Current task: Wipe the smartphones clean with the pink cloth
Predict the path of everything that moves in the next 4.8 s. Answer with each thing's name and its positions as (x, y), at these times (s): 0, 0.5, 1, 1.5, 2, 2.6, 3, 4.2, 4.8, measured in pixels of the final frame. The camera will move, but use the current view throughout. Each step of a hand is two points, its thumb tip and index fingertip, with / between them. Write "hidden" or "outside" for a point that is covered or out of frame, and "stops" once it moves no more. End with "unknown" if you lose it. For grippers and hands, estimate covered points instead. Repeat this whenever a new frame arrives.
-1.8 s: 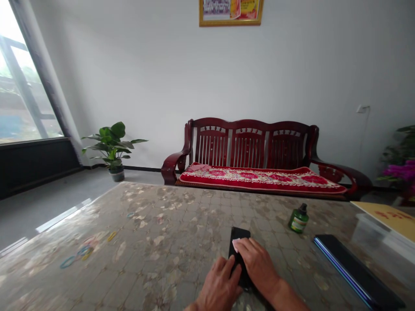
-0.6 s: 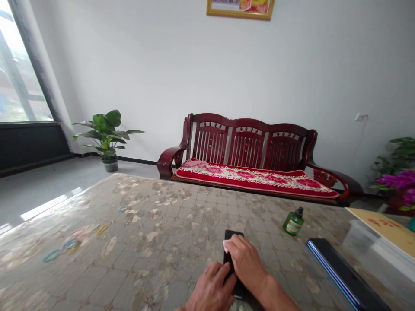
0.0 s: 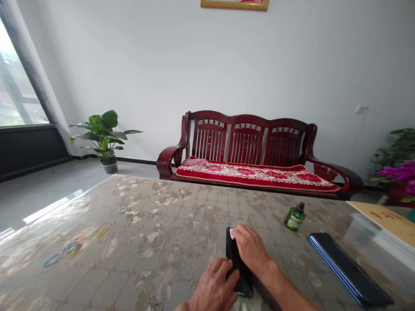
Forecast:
smartphone with black screen and silver back: (238, 262) (239, 260) (239, 260) (240, 260) (239, 260) (238, 260) (238, 259) (233, 245) (233, 239)
small pink cloth: (232, 233) (235, 232) (239, 234) (243, 243) (237, 253) (232, 250) (229, 245) (230, 236) (231, 227)
left hand: (236, 297)/(239, 274) (237, 297)/(240, 274) (237, 294)/(241, 275) (238, 291)/(241, 274) (238, 290)/(239, 275) (239, 288)/(240, 276) (237, 287)/(239, 278) (228, 269)/(236, 259) (224, 260)/(232, 247)
right hand: (239, 237)/(233, 242) (241, 237)/(234, 239) (245, 239)/(237, 241) (249, 248)/(241, 250) (243, 257)/(236, 262) (238, 254)/(232, 259) (235, 248)/(230, 254) (236, 239)/(229, 243) (236, 231)/(228, 231)

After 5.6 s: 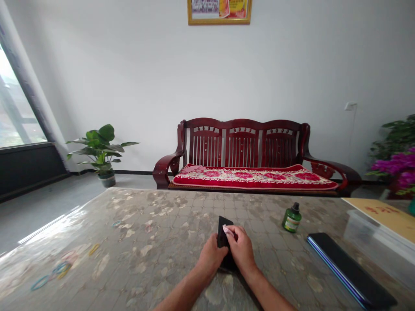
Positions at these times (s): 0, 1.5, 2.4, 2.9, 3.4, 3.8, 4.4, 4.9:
smartphone with black screen and silver back: (225, 243) (218, 234) (228, 245) stops
small pink cloth: (227, 230) (219, 224) (236, 216) (229, 214) (225, 215) (226, 214) (230, 231) (227, 225)
left hand: (224, 250)/(224, 240) (210, 243)/(215, 233) (226, 281)/(231, 248) (229, 280)/(236, 250) (230, 275)/(237, 251) (232, 271)/(238, 254) (229, 269)/(233, 252) (229, 270)/(232, 251)
right hand: (228, 229)/(225, 230) (224, 229)/(215, 225) (237, 217)/(235, 214) (232, 214)/(229, 213) (227, 214)/(224, 214) (228, 214)/(225, 213) (236, 235)/(228, 236) (233, 229)/(226, 233)

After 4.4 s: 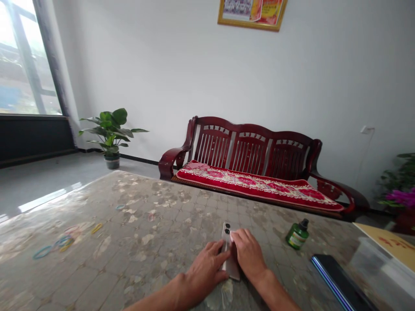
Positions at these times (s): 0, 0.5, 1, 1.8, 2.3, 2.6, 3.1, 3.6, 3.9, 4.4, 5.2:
small pink cloth: (232, 235) (230, 229) (231, 226) (231, 238) (235, 229) (226, 222) (227, 227) (228, 236) (226, 244) (232, 237) (238, 242)
left hand: (228, 274)/(234, 258) (228, 276)/(232, 256) (226, 276)/(231, 255) (225, 275)/(231, 256) (228, 275)/(232, 256) (228, 273)/(233, 257) (227, 273)/(232, 255) (227, 272)/(231, 258) (227, 272)/(231, 261) (228, 271)/(230, 263) (216, 245)/(236, 234)
right hand: (238, 240)/(229, 240) (236, 234)/(228, 237) (235, 231)/(229, 234) (235, 242)/(230, 246) (240, 232)/(233, 234) (229, 222)/(224, 227) (231, 230)/(226, 233) (232, 238)/(226, 242) (230, 247)/(224, 254) (237, 239)/(231, 246) (242, 245)/(233, 241)

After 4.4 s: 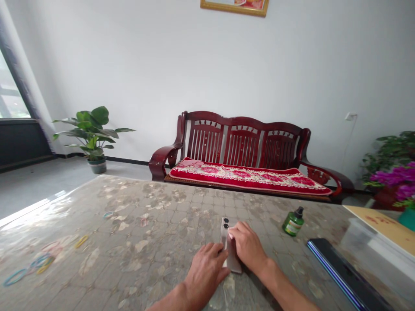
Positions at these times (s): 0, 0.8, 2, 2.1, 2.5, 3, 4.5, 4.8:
smartphone with black screen and silver back: (230, 244) (230, 248) (222, 238) (224, 241) (228, 241) stops
small pink cloth: (231, 232) (237, 236) (239, 231) (239, 231) (232, 238) (227, 221) (221, 237) (218, 219)
left hand: (229, 267)/(230, 258) (215, 242)/(234, 228) (218, 266)/(217, 238) (218, 275)/(221, 247) (225, 267)/(228, 266) stops
right hand: (235, 233)/(231, 241) (241, 239)/(232, 236) (242, 231)/(237, 228) (241, 231)/(237, 228) (237, 239)/(230, 239) (231, 223)/(227, 227) (226, 236)/(222, 245) (222, 220)/(217, 224)

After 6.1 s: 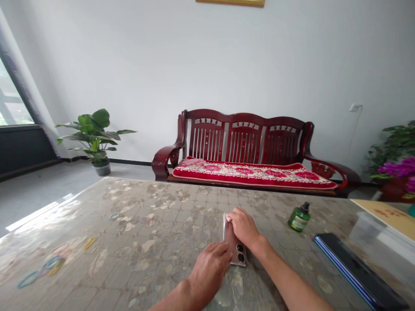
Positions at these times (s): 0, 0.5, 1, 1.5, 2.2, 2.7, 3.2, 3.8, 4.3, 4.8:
smartphone with black screen and silver back: (234, 239) (234, 238) (232, 236) (232, 238) (233, 238) (229, 234) (224, 225) (223, 224) (222, 225) (220, 226)
small pink cloth: (228, 217) (230, 215) (230, 207) (231, 206) (237, 205) (240, 203) (216, 223) (221, 216) (239, 213) (235, 212)
left hand: (228, 262)/(233, 264) (229, 260)/(233, 264) (225, 259)/(229, 247) (228, 261)/(223, 240) (231, 256)/(222, 248) (218, 240)/(220, 238) (211, 232)/(212, 229) (210, 232)/(212, 229) (210, 232)/(210, 229) (209, 232)/(211, 224)
right hand: (224, 223)/(225, 216) (234, 217)/(229, 221) (232, 208)/(228, 208) (233, 206)/(229, 207) (241, 203)/(238, 203) (244, 203)/(241, 202) (222, 228)/(214, 221) (224, 224)/(215, 219) (241, 211)/(235, 210) (238, 214)/(231, 211)

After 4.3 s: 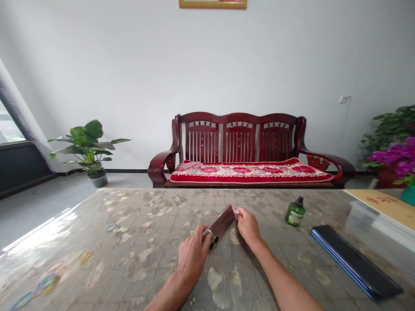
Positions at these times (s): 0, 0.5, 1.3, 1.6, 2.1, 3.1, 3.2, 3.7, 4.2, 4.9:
smartphone with black screen and silver back: (219, 226) (218, 228) (216, 228) (217, 227) (218, 224) (218, 227) (218, 227) (218, 228) (222, 235) (222, 235)
small pink cloth: (236, 213) (232, 212) (225, 218) (225, 217) (213, 226) (227, 210) (223, 215) (230, 210) (234, 211) (227, 214)
left hand: (207, 235)/(208, 232) (206, 235)/(208, 227) (210, 245)/(214, 229) (210, 240)/(216, 228) (205, 236)/(209, 229) (207, 238)/(210, 230) (207, 238)/(211, 231) (208, 241)/(212, 232) (216, 258)/(229, 243) (228, 265)/(235, 250)
right hand: (238, 211)/(232, 210) (234, 215)/(227, 211) (230, 219)/(222, 217) (230, 218)/(222, 216) (218, 227)/(210, 223) (232, 213)/(222, 210) (227, 217)/(219, 214) (237, 212)/(228, 208) (237, 214)/(232, 211) (233, 215)/(225, 213)

